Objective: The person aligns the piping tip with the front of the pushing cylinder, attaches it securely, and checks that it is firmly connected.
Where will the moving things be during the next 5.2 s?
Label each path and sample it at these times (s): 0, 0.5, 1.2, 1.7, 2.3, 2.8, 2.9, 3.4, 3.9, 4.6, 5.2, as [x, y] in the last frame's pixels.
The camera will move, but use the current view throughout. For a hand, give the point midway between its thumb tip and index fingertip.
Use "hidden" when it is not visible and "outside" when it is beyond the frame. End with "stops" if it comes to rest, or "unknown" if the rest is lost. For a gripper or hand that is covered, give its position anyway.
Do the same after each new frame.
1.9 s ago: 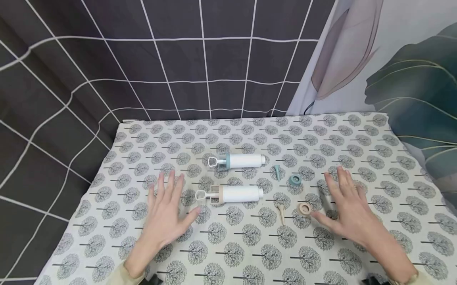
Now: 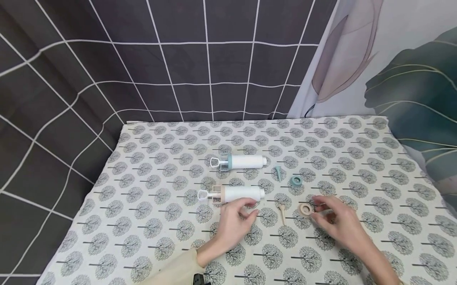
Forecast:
left hand: [260, 209] [272, 210] [282, 210] [286, 207] [287, 207] [288, 208] [288, 209] [288, 214] [289, 218] [286, 217] [283, 213]
right hand: [316, 210] [314, 213] [312, 213] stops

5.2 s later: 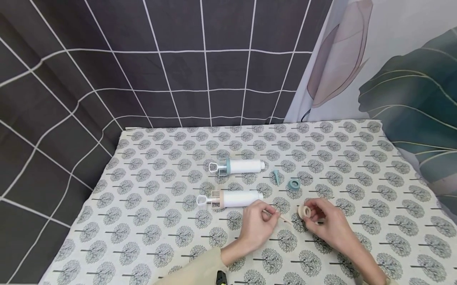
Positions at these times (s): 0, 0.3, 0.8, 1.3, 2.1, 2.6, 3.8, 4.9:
long beige piping tip: [281, 217] [280, 213] [278, 207] [279, 205] [279, 206] [281, 206] [291, 211] [293, 212]
beige coupler ring: [305, 212] [304, 212] [300, 210] [294, 208] [288, 208] [286, 206] stops
left hand: [282, 216] [279, 212] [275, 206] [275, 204] [278, 206] [280, 207] [283, 214] [268, 203]
right hand: [308, 216] [308, 216] [304, 217] [296, 214] [290, 213] [289, 211] stops

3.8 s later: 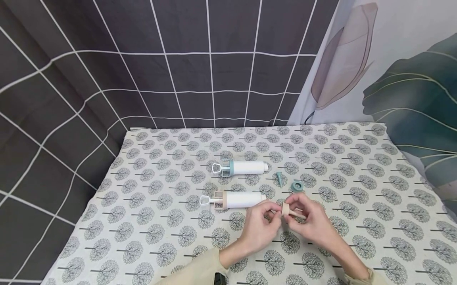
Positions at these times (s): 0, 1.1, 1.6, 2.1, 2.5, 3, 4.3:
left hand: [286, 216] [271, 204] [256, 195] [247, 195] [245, 197] [246, 200] [246, 208]

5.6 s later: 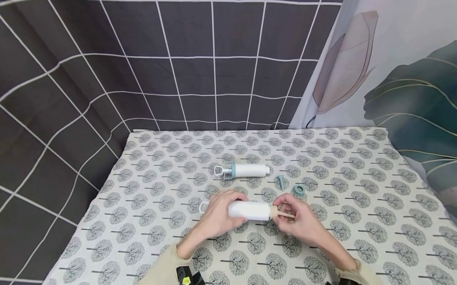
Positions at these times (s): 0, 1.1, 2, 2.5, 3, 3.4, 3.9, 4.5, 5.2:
right hand: [277, 218] [276, 215] [275, 213] [275, 214] [276, 209] stops

